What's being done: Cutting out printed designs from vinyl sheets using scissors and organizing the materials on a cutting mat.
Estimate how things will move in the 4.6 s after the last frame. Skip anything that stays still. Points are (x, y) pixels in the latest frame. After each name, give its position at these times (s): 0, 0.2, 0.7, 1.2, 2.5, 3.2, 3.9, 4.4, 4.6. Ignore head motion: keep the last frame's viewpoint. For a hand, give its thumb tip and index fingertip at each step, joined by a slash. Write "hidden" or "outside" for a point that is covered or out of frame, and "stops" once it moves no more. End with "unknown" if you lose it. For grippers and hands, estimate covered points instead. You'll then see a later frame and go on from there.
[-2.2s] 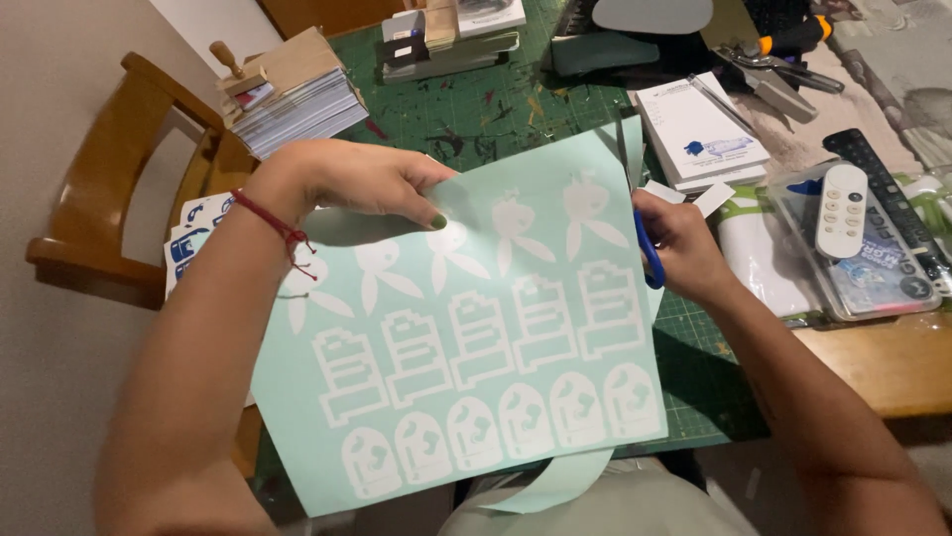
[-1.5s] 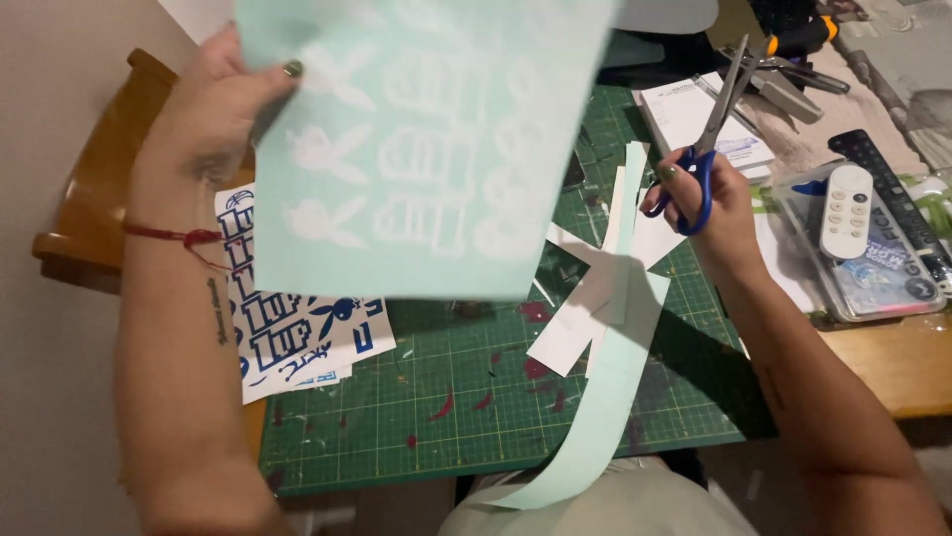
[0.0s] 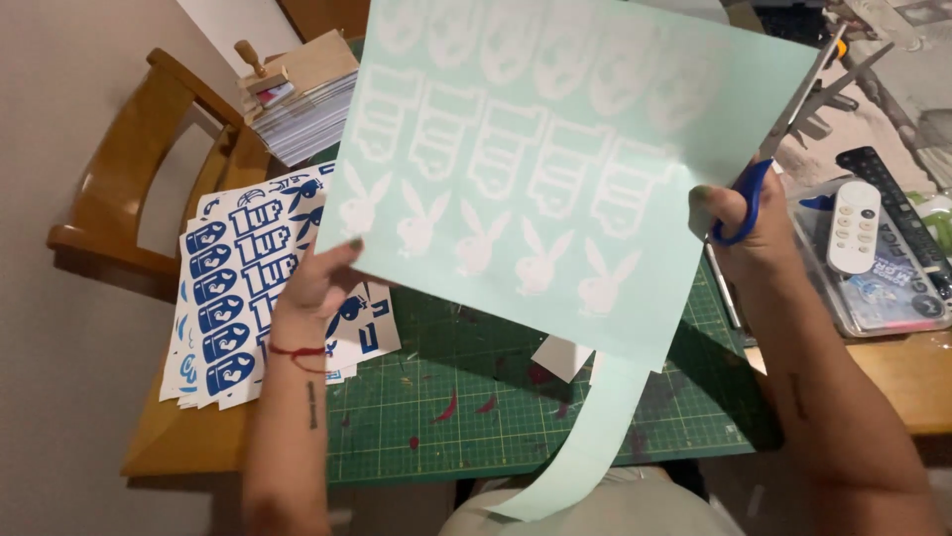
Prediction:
mint green vinyl sheet with white designs: (535, 164) (538, 187) (530, 208) (365, 119) (314, 110) (335, 110) (344, 106) (344, 107) (359, 119)
blue-handled scissors: (763, 161) (758, 159) (753, 159) (653, 200) (585, 256) (590, 246) (596, 243) (605, 236) (609, 237)
left hand: (363, 241)/(372, 199) (354, 292)/(387, 260) (393, 253)/(404, 232) (268, 217)/(255, 186) (237, 207)/(212, 168) (242, 206)/(219, 165) (246, 204)/(214, 161) (237, 202)/(196, 153) (254, 214)/(224, 169)
right hand: (695, 191)/(709, 136) (692, 191)/(701, 154) (695, 189)/(704, 164) (624, 238)/(616, 206) (581, 285)/(568, 271) (579, 280)/(569, 267) (580, 279)/(575, 264) (584, 273)/(589, 263) (585, 276)/(585, 257)

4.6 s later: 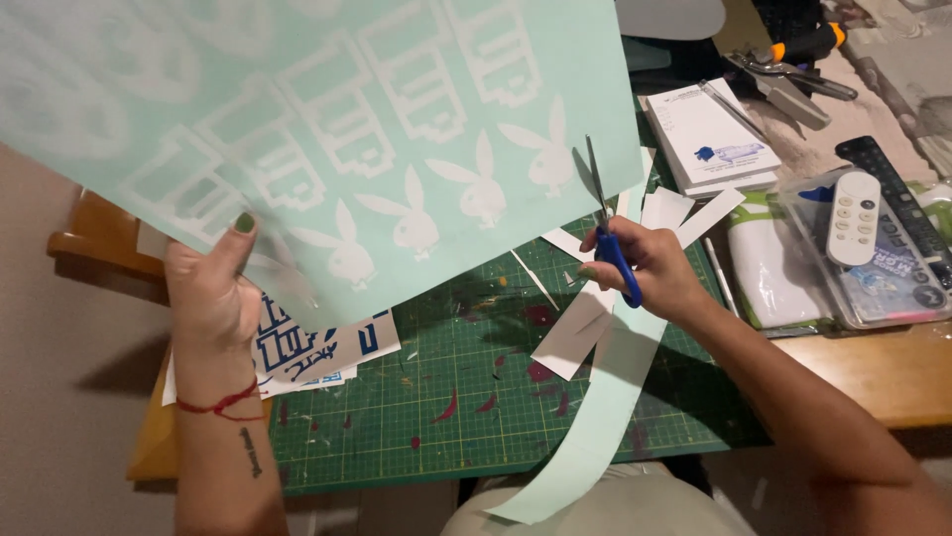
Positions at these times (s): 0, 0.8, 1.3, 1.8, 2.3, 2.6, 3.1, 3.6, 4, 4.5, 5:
mint green vinyl sheet with white designs: (354, 119) (378, 131) (399, 142) (403, 148) (411, 156) (427, 166) (439, 178) (445, 185) (447, 187) (450, 187) (456, 201)
blue-handled scissors: (608, 232) (620, 228) (626, 218) (628, 216) (631, 216) (635, 206) (637, 199) (642, 190) (643, 183) (640, 176) (647, 176)
left hand: (251, 217)/(220, 173) (269, 225)/(245, 178) (296, 236)/(288, 201) (298, 233)/(287, 196) (305, 237)/(295, 201) (316, 244)/(309, 209) (330, 252)/(327, 220) (337, 257)/(334, 223) (337, 259)/(336, 223) (341, 258)/(337, 224) (349, 265)/(348, 233)
right hand: (584, 272)/(585, 253) (590, 260)/(594, 253) (594, 261)/(596, 241) (601, 256)/(606, 242) (596, 259)/(598, 237) (602, 244)/(600, 221) (601, 240)/(601, 221) (603, 239)/(601, 216) (606, 237)/(604, 214) stops

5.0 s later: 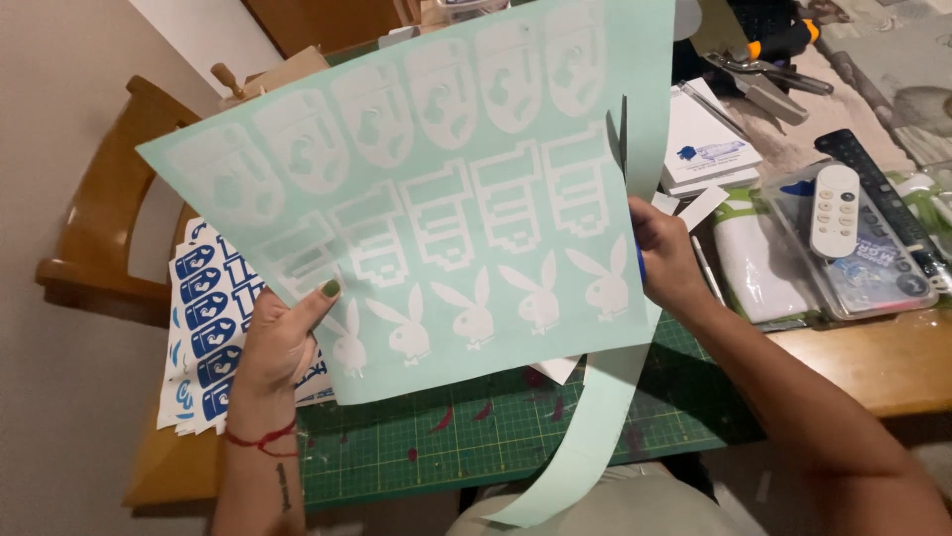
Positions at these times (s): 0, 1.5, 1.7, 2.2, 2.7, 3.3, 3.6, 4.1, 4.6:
mint green vinyl sheet with white designs: (439, 211) (462, 281) (445, 267) (390, 151) (476, 167) (489, 261) (496, 269) (480, 245) (486, 251)
blue-handled scissors: (626, 179) (653, 242) (648, 200) (664, 195) (667, 184) (671, 177) (668, 176) (676, 172) (688, 171)
left hand: (335, 281)/(333, 248) (344, 327)/(350, 297) (337, 337)/(336, 305) (344, 248)/(320, 216) (446, 272)/(425, 260) (297, 378)/(380, 313) (362, 330)/(398, 321) (390, 309)/(399, 287) (394, 323)/(405, 296)
right hand: (591, 235)/(590, 213) (603, 223)/(608, 218) (614, 216)/(616, 213) (644, 197)/(626, 214) (619, 211)/(640, 199) (629, 212)/(636, 196) (630, 213)/(632, 190) (631, 209)/(637, 179) (631, 203)/(645, 164)

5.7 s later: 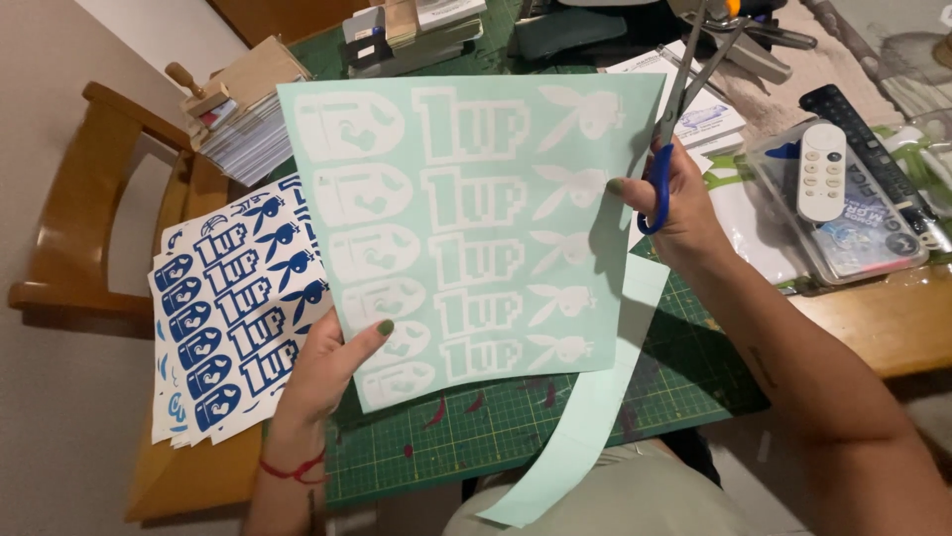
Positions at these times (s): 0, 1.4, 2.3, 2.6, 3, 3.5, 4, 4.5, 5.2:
mint green vinyl sheet with white designs: (476, 238) (259, 131) (256, 130) (253, 123) (290, 122) (324, 132) (351, 145) (345, 134) (387, 164)
blue-handled scissors: (663, 144) (562, 236) (561, 231) (566, 224) (576, 219) (582, 219) (579, 214) (587, 206) (595, 202)
left hand: (390, 324)/(396, 292) (195, 229)/(165, 186) (193, 235)/(160, 188) (203, 238)/(166, 194) (241, 242)/(214, 198) (271, 245)/(263, 207) (290, 242)/(284, 210) (293, 243)/(291, 209) (322, 258)/(329, 230)
right hand: (613, 187)/(625, 135) (543, 278)/(546, 259) (545, 275)/(551, 259) (548, 269)/(554, 260) (552, 262)/(558, 253) (551, 258)/(555, 242) (555, 259)/(556, 235) (562, 248)/(564, 233) (556, 232)/(563, 229)

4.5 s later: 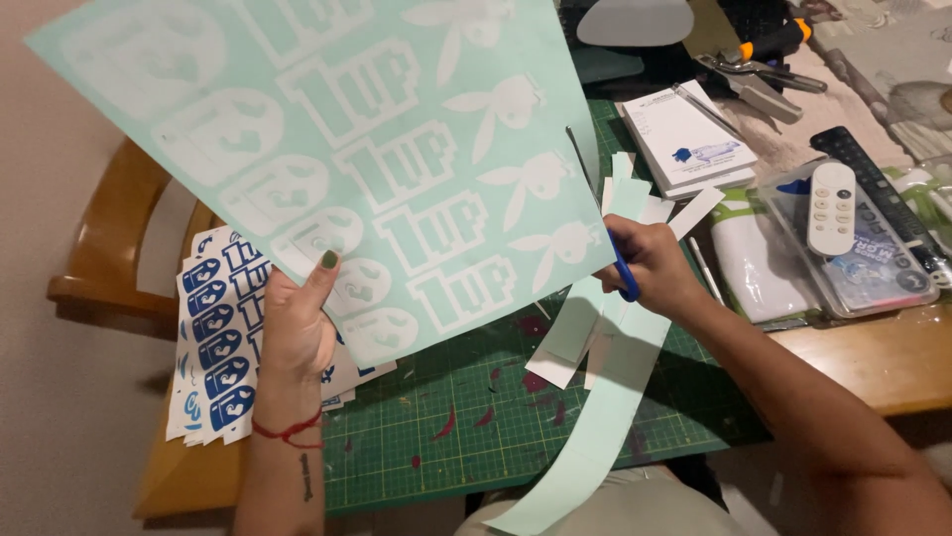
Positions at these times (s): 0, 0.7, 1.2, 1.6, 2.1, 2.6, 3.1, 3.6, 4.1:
mint green vinyl sheet with white designs: (384, 149) (419, 178) (449, 200) (477, 224) (491, 248) (500, 268) (481, 276) (213, 277) (206, 333)
blue-handled scissors: (605, 226) (613, 222) (624, 211) (637, 182) (650, 169) (666, 154) (638, 192) (669, 188) (639, 215)
left hand: (328, 246)/(328, 215) (353, 262)/(361, 236) (373, 274)/(378, 246) (394, 293)/(401, 268) (408, 310)/(419, 289) (414, 319)/(428, 300) (387, 319)/(392, 298) (143, 345)/(116, 316) (161, 401)/(154, 386)
right hand: (580, 265)/(581, 252) (575, 249)/(581, 247) (583, 244)/(585, 228) (588, 234)/(592, 223) (600, 223)/(603, 211) (609, 217)/(614, 206) (606, 214)/(621, 228) (631, 191)/(639, 183) (673, 216)/(649, 215)

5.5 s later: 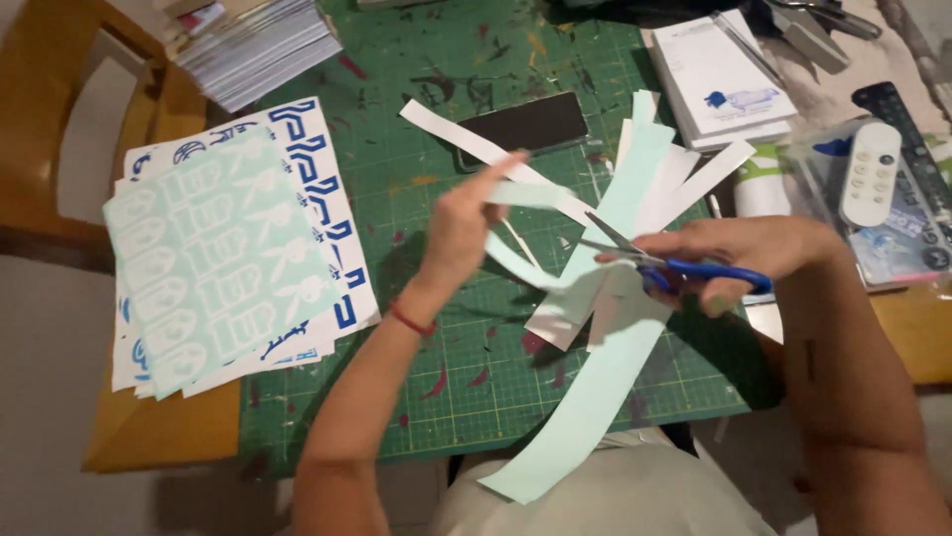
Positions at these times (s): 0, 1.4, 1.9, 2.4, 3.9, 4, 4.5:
blue-handled scissors: (662, 265) hidden hidden (723, 84) (700, 105) hidden hidden
thin curled mint vinyl strip: (506, 216) (572, 246) (573, 244) (574, 244) (539, 200) (536, 200) (554, 225)
left hand: (504, 199)/(526, 163) (557, 248)/(563, 226) (557, 249)/(563, 232) (550, 249)/(561, 233) (520, 223)/(535, 187) (513, 217)/(534, 179) (516, 229)/(534, 218)

